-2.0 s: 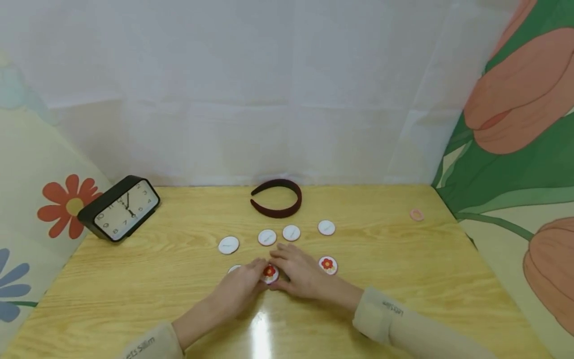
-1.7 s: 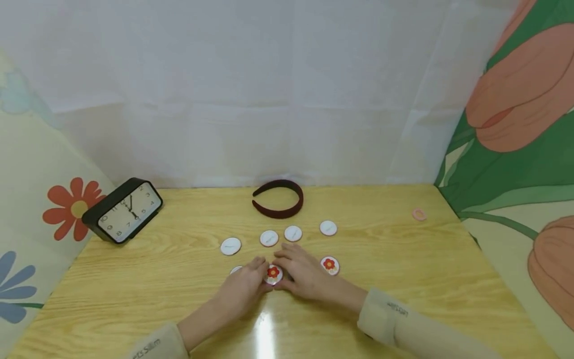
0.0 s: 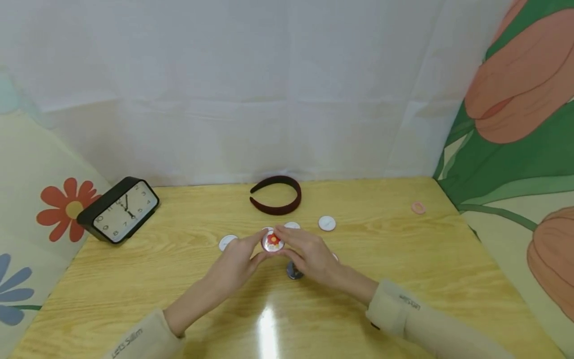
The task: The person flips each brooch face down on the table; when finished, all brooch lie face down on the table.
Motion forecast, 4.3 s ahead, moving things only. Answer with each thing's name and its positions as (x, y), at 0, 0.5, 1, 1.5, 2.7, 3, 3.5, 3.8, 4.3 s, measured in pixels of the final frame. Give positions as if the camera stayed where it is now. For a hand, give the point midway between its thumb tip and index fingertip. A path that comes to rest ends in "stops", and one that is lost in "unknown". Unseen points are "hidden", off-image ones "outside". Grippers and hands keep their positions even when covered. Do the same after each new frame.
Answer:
round white brooch with red flower: (273, 241) (275, 243) (275, 246) (272, 253) (268, 270) (269, 270) hidden hidden hidden
left hand: (253, 240) (255, 241) (255, 246) (254, 255) (249, 270) (250, 273) (273, 263) (277, 265) (275, 268)
right hand: (259, 241) (258, 243) (261, 237) (255, 248) (251, 269) (253, 268) (274, 260) (277, 265) (279, 267)

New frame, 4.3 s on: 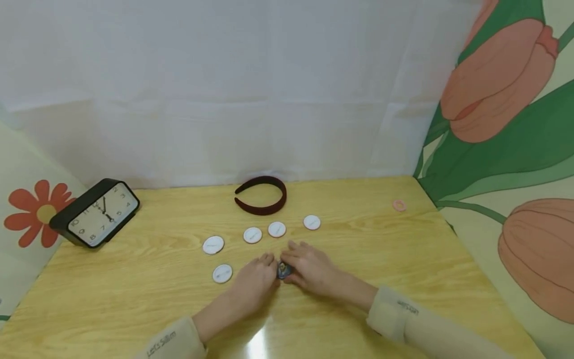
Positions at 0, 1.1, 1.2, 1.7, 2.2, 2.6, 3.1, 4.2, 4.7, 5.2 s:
round dark blue picture brooch: (283, 269) (284, 257) (283, 253) (282, 246) (280, 247) (284, 249) (282, 251) (284, 265) stops
left hand: (260, 268) (263, 258) (263, 255) (263, 246) (262, 249) (264, 247) (264, 248) (260, 266) (257, 265) (286, 257)
right hand: (264, 266) (266, 254) (266, 251) (265, 244) (264, 245) (267, 245) (265, 246) (265, 263) (266, 262) (283, 255)

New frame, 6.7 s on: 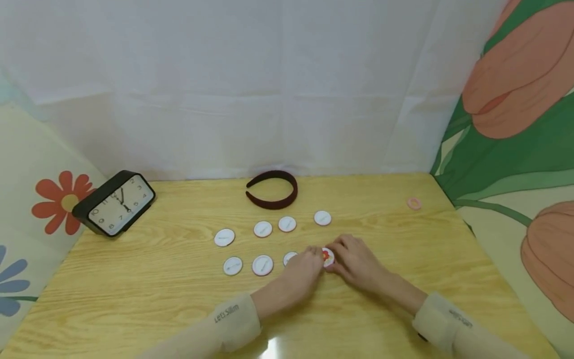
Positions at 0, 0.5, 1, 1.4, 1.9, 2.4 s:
round white brooch with red flower: (326, 256) (327, 241) (326, 231) (329, 234) (328, 239) (326, 249)
left hand: (299, 255) (305, 241) (307, 230) (308, 235) (309, 239) (306, 252)
right hand: (307, 256) (311, 240) (310, 230) (314, 232) (312, 232) (309, 247)

